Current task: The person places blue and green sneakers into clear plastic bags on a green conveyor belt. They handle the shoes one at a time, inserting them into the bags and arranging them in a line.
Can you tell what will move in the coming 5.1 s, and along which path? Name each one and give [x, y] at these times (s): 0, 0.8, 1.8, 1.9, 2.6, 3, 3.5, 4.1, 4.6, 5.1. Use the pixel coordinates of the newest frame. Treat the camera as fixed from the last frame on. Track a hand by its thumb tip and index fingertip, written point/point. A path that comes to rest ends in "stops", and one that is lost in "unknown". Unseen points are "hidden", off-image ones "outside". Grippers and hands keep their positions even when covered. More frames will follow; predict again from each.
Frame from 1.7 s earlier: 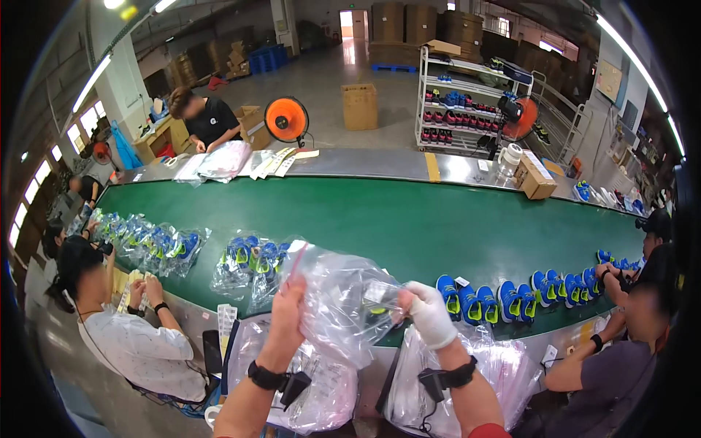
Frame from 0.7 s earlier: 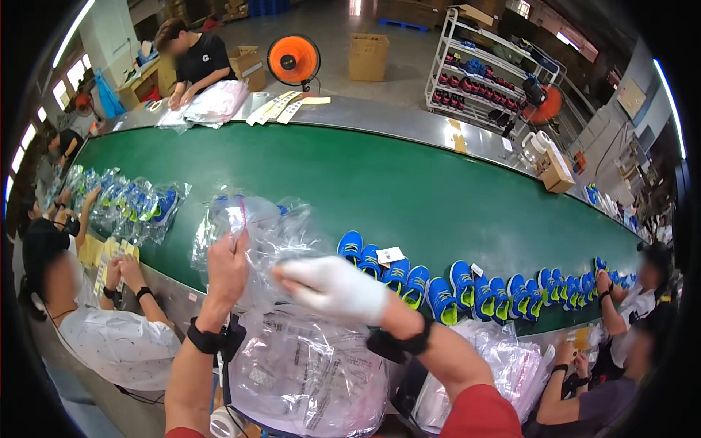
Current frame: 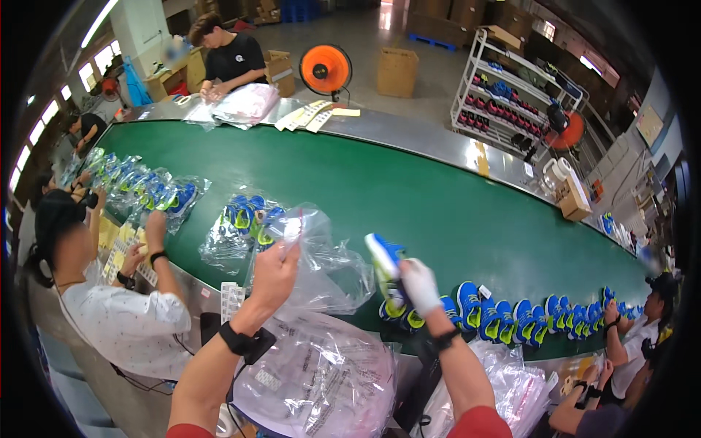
blue and green sneaker pair 1: [386, 263] [451, 284] [276, 228] [261, 223] stops
blue and green sneaker pair 2: [403, 311] [403, 311] [403, 311] [403, 311] [403, 311] [403, 311] [380, 282] [438, 304] [438, 296] [398, 289]
clear plastic bag 1: [318, 263] [442, 268] [271, 240] [253, 236] stops
clear plastic bag 2: hidden hidden [322, 269] [350, 283] [380, 297] [314, 247] [324, 256] [419, 242] [437, 284] [380, 279]
left hand: [297, 247]/[297, 248] [485, 301]/[482, 297] [317, 254]/[326, 259] [340, 269]/[348, 265] [384, 374]/[393, 371] [280, 250]/[282, 245] [302, 260]/[304, 253] [426, 254]/[432, 250] [458, 342]/[460, 330] [367, 324]/[369, 315]
right hand: [398, 264]/[395, 266] [401, 351]/[393, 335] [342, 285]/[337, 284] [357, 299]/[354, 304] [378, 282]/[375, 260] [366, 279]/[357, 267] [359, 307]/[368, 295] [452, 332]/[455, 313] [413, 344]/[405, 328] [381, 324]/[383, 315]

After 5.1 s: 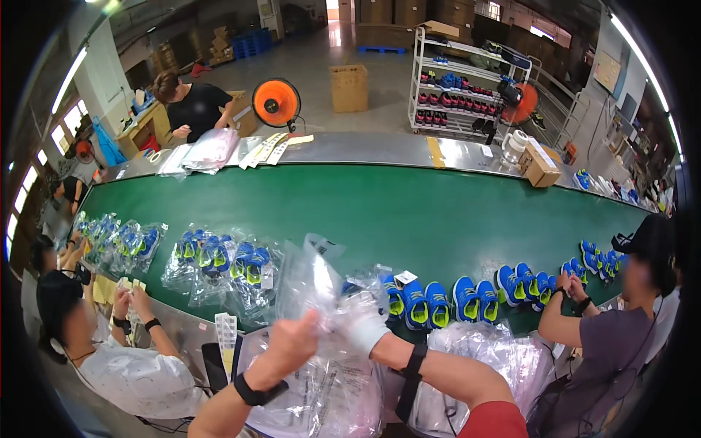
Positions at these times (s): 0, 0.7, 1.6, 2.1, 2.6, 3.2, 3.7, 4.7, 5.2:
blue and green sneaker pair 2: [345, 293] [271, 262] [276, 268] stops
blue and green sneaker pair 3: [386, 293] [386, 293] [386, 293] [386, 293] [352, 295] [399, 302] [424, 300] [311, 258] [311, 258]
clear plastic bag 2: [323, 287] [279, 257] [272, 278] stops
clear plastic bag 3: hidden hidden [413, 287] [276, 276] [294, 286] [357, 265] [431, 296] [321, 270] [321, 270]
clear plastic bag 4: hidden hidden hidden hidden hidden hidden hidden [346, 303] [435, 315]
left hand: [313, 329]/[311, 320] [292, 276]/[292, 280] [400, 323]/[403, 314] [250, 280]/[250, 283] [268, 300]/[268, 303] [342, 263]/[347, 270] [445, 331]/[452, 325] [318, 283]/[324, 286] [428, 402]/[449, 387]
right hand: [334, 329]/[336, 321] [265, 299]/[265, 293] [371, 311]/[365, 294] [318, 314]/[310, 306] [355, 325]/[360, 317] [414, 325]/[420, 308] [400, 323]/[401, 313] [395, 297]/[396, 305] [397, 307]/[394, 294]

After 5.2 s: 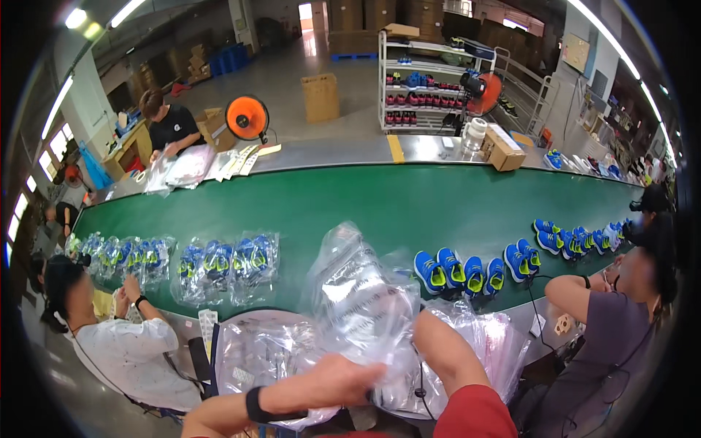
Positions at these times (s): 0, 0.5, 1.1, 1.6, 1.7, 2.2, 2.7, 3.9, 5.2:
blue and green sneaker pair 4: [368, 296] [368, 296] [329, 289] [338, 258] [363, 243] [339, 299] [330, 292] [251, 259] [251, 259]
blue and green sneaker pair 5: [359, 285] [359, 285] [359, 285] [359, 285] [359, 285] [359, 285] [359, 285] [359, 285] [337, 292]
clear plastic bag 4: [359, 296] [270, 271] [270, 281] [280, 278] [286, 272] [318, 254] [326, 290] [232, 275] [232, 275]
clear plastic bag 5: hidden hidden hidden hidden hidden hidden hidden [298, 285] [274, 275]
left hand: [362, 384]/[381, 370] [241, 264]/[241, 269] [233, 282]/[235, 283] [248, 272]/[252, 273] [263, 266]/[267, 267] [327, 240]/[331, 242] [343, 342]/[353, 330] [288, 272]/[293, 278] [253, 264]/[253, 269]
right hand: [335, 294]/[332, 280] [327, 283]/[335, 279] [324, 327]/[323, 303] [343, 265]/[341, 271] [388, 242]/[367, 243] [342, 346]/[345, 334] [328, 318]/[326, 311] [320, 297]/[317, 303] [322, 322]/[333, 310]

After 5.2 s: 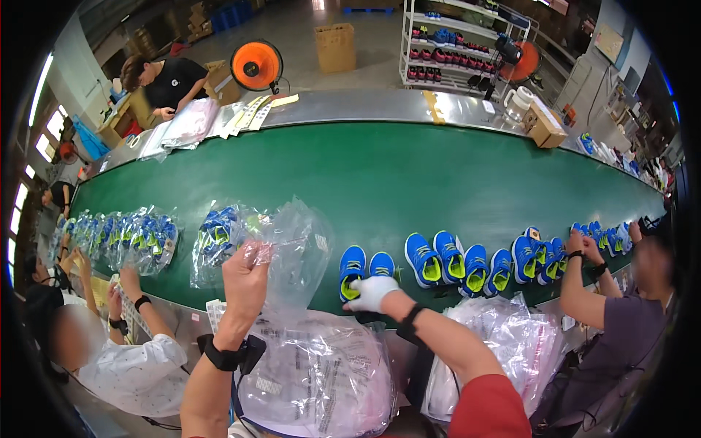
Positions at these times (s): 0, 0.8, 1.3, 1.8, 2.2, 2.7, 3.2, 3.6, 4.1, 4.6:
blue and green sneaker pair 5: [366, 273] [403, 290] [413, 265] [340, 249] [292, 245] stops
blue and green sneaker pair 6: [436, 258] [436, 258] [436, 258] [436, 258] [436, 258] [436, 258] [436, 258] [436, 258] [396, 245] [416, 268]
clear plastic bag 5: [290, 254] [354, 235] [369, 229] [329, 233] [315, 239] [297, 246] [282, 253] stops
clear plastic bag 6: hidden hidden hidden hidden [340, 256] [407, 274] [381, 272] [324, 260] [348, 273] [425, 265]
left hand: [267, 252]/[266, 259] [364, 249]/[367, 251] [411, 280]/[413, 269] [375, 233]/[367, 237] [321, 246]/[327, 251] [359, 255]/[365, 265] [355, 323]/[356, 322] [259, 235]/[265, 240] [306, 237]/[312, 247] [431, 258]/[430, 263]
right hand: [349, 310]/[360, 293] [403, 317]/[412, 302] [401, 304]/[408, 289] [341, 259]/[343, 248] [352, 265]/[347, 269] [458, 274]/[468, 262] [345, 282]/[343, 269] [375, 272]/[375, 259] [392, 263]/[396, 259] [415, 301]/[424, 295]

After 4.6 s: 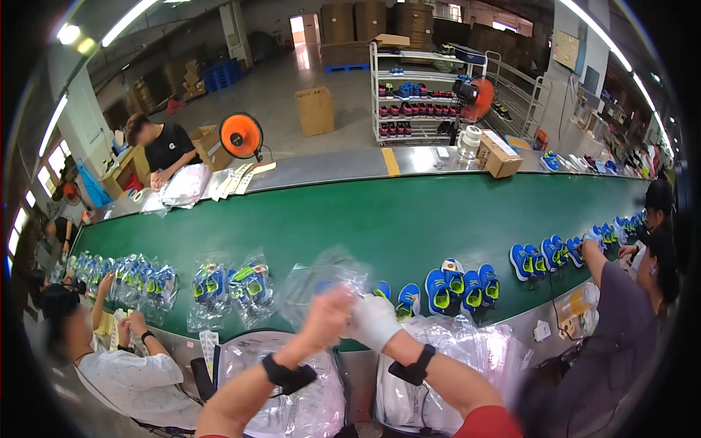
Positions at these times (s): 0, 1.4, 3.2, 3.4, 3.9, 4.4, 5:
blue and green sneaker pair 6: [334, 293] [254, 286] stops
blue and green sneaker pair 7: [395, 299] [395, 299] [374, 311] [370, 310] [409, 280] [341, 322] [331, 298]
clear plastic bag 6: [326, 287] [256, 291] stops
clear plastic bag 7: hidden [293, 283] [309, 292] [310, 298] [330, 297] [345, 313] [320, 296]
left hand: [340, 284]/[342, 289] [291, 281]/[299, 289] [280, 288]/[283, 289] [283, 288]/[285, 290] [315, 273]/[319, 273] [396, 301]/[401, 295] [351, 327]/[357, 311]
right hand: [342, 323]/[354, 319] [299, 295]/[295, 298] [347, 338]/[355, 324] [341, 334]/[353, 322] [466, 311]/[429, 273] [369, 371]/[366, 359] [346, 331]/[352, 320]

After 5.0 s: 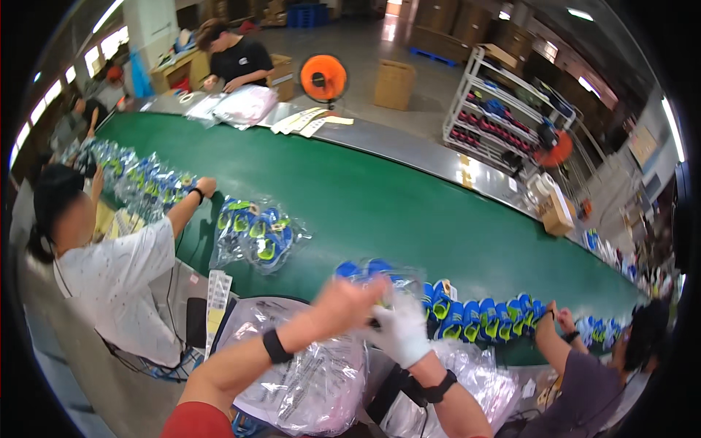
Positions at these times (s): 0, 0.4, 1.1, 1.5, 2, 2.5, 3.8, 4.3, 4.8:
blue and green sneaker pair 7: [367, 283] [372, 258] [293, 305] [293, 305] [293, 305] [293, 305] [293, 305] [293, 305] hidden
clear plastic bag 7: [381, 287] [372, 260] [291, 313] [291, 313] [291, 313] [291, 313] [291, 313] [291, 313] hidden
bundle of clear plastic bags: hidden hidden outside outside outside outside outside outside [413, 369]
left hand: [380, 323]/[394, 310] [423, 314]/[432, 294] outside outside outside outside outside outside [431, 397]/[424, 395]
right hand: [368, 324]/[379, 314] [368, 287]/[376, 276] outside outside outside outside outside outside [428, 424]/[436, 409]

